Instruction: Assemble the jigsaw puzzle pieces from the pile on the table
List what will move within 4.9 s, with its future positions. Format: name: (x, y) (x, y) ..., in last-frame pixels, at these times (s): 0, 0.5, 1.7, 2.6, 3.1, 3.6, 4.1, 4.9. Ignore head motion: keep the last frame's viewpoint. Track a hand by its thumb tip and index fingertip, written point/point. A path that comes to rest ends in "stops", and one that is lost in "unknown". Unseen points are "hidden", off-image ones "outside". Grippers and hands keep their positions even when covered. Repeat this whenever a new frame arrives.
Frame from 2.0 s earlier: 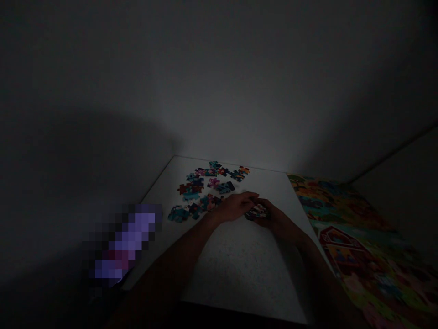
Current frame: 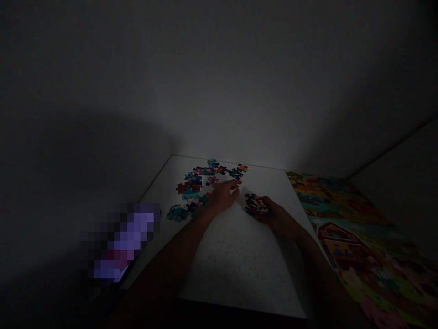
stack of puzzle pieces: (257, 206) (257, 207) (256, 205) (270, 195) (273, 194) (268, 198) (260, 204) (264, 197)
dark multicolored puzzle piece: hidden hidden hidden (236, 174) (246, 187) (252, 193) hidden hidden
dark red puzzle piece: (222, 170) (222, 170) (222, 170) (222, 170) (222, 170) (222, 170) (222, 170) (236, 183)
left hand: (237, 193)/(241, 184) (229, 192)/(232, 184) (226, 186)/(225, 180) (235, 186)/(239, 180) (245, 192)/(242, 184) (247, 192)/(257, 189) (254, 190)/(261, 181) (235, 178)/(237, 171)
right hand: (254, 215)/(253, 203) (253, 218)/(251, 207) (254, 214)/(254, 202) (264, 198)/(270, 196) (266, 196)/(272, 195) (262, 205)/(266, 196) (257, 211)/(256, 193) (259, 203)/(261, 194)

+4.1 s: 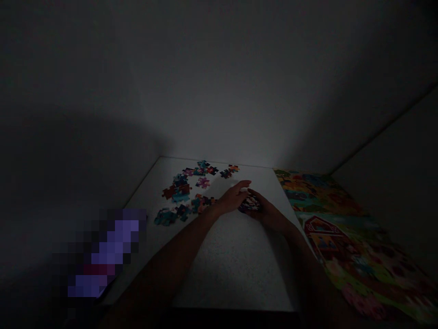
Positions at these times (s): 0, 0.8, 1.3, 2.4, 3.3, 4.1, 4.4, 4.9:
stack of puzzle pieces: (250, 203) (253, 196) (253, 196) (256, 196) (262, 189) (260, 197) stops
orange and yellow puzzle piece: (233, 168) (233, 168) (238, 172) (236, 178) stops
dark red puzzle piece: (212, 170) (227, 183) (225, 183) (216, 173) (224, 180) (249, 190) hidden hidden
left hand: (244, 190)/(250, 181) (225, 178)/(227, 171) (237, 177)/(238, 174) (215, 176)/(213, 171) (224, 186)/(225, 180) (250, 192)/(248, 190) (253, 189)/(255, 190) (249, 191)/(253, 190)
right hand: (247, 210)/(246, 192) (249, 202)/(251, 194) (249, 202)/(252, 196) (251, 200)/(256, 193) (258, 195)/(260, 189) (254, 203)/(258, 190) stops

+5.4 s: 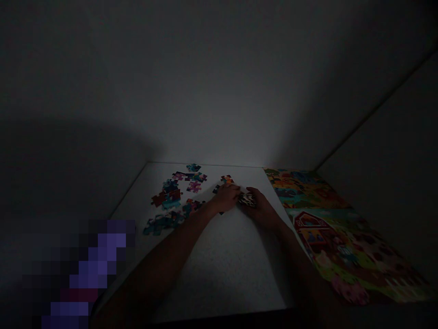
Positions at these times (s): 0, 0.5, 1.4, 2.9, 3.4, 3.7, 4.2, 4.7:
stack of puzzle pieces: (247, 198) (251, 198) (253, 200) (253, 197) (258, 196) (252, 202) (250, 209) (254, 214)
teal and navy puzzle piece: (193, 168) (193, 168) (199, 170) (201, 171) (241, 195) hidden hidden hidden
left hand: (239, 197)/(246, 197) (193, 171)/(196, 167) (196, 169)/(198, 164) (198, 174)/(201, 168) (236, 197)/(237, 189) (241, 206)/(243, 195) (243, 217)/(248, 201) (246, 226)/(253, 209)
right hand: (244, 206)/(245, 190) (247, 204)/(250, 195) (248, 203)/(251, 197) (250, 204)/(250, 197) (254, 202)/(250, 193) (249, 206)/(247, 194) (250, 221)/(245, 198) (252, 224)/(254, 198)

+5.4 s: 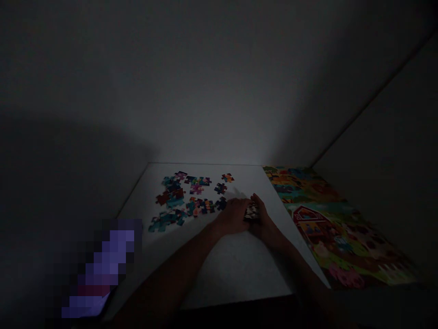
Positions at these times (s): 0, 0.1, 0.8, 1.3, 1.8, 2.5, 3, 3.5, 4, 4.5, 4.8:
stack of puzzle pieces: (252, 211) (253, 211) (240, 205) (244, 203) (241, 208) (242, 215) (241, 214) (236, 213) (227, 210) (229, 213) (231, 219)
purple and pink puzzle piece: (181, 175) (181, 175) (181, 175) (183, 176) (223, 197) (233, 203) hidden hidden hidden hidden hidden
light teal puzzle piece: (168, 181) (168, 181) (168, 181) (168, 181) (168, 181) (168, 181) (168, 181) (164, 179) (159, 177) (154, 175) (150, 183)
left hand: (248, 223)/(253, 204) (248, 224)/(253, 203) (179, 177)/(171, 174) (184, 177)/(176, 174) (223, 190)/(228, 189) (231, 202)/(238, 199) (237, 202)/(238, 190) (174, 181)/(177, 176) (171, 186)/(168, 183) (155, 181)/(153, 178) (166, 185)/(160, 180)
right hand: (250, 224)/(254, 195) (249, 223)/(252, 196) (242, 213)/(240, 201) (243, 212)/(243, 201) (240, 220)/(240, 203) (243, 229)/(238, 211) (240, 221)/(234, 197) (239, 226)/(233, 211) (229, 224)/(223, 202) (230, 225)/(224, 205) (231, 227)/(224, 211)

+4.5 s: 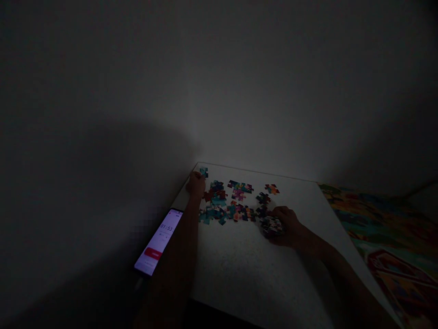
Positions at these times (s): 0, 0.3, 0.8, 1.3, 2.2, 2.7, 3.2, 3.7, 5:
stack of puzzle pieces: (272, 226) (274, 233) (275, 228) (274, 231) (275, 229) (276, 230) (275, 227) (285, 215) (280, 227)
light teal puzzle piece: (203, 172) (201, 178) hidden hidden (201, 183) stops
dark blue puzzle piece: (217, 185) (216, 183) (213, 181) (210, 175) (213, 179) stops
turquoise patterned puzzle piece: (218, 200) (218, 200) (218, 200) (218, 200) hidden hidden (230, 186) (270, 206) hidden
left hand: (202, 177)/(200, 174) (210, 182)/(205, 177) (215, 182)/(212, 179) (208, 177)/(208, 167) (221, 188)/(212, 181) (220, 190)/(215, 185) (225, 189)/(225, 182) (267, 213)/(264, 205) (254, 233)/(254, 219)
right hand: (271, 240)/(265, 216) (273, 243)/(266, 222) (274, 239)/(270, 220) (275, 242)/(267, 219) (273, 239)/(268, 218) (273, 238)/(267, 219) (274, 238)/(269, 219) (278, 223)/(281, 204) (278, 237)/(274, 218)

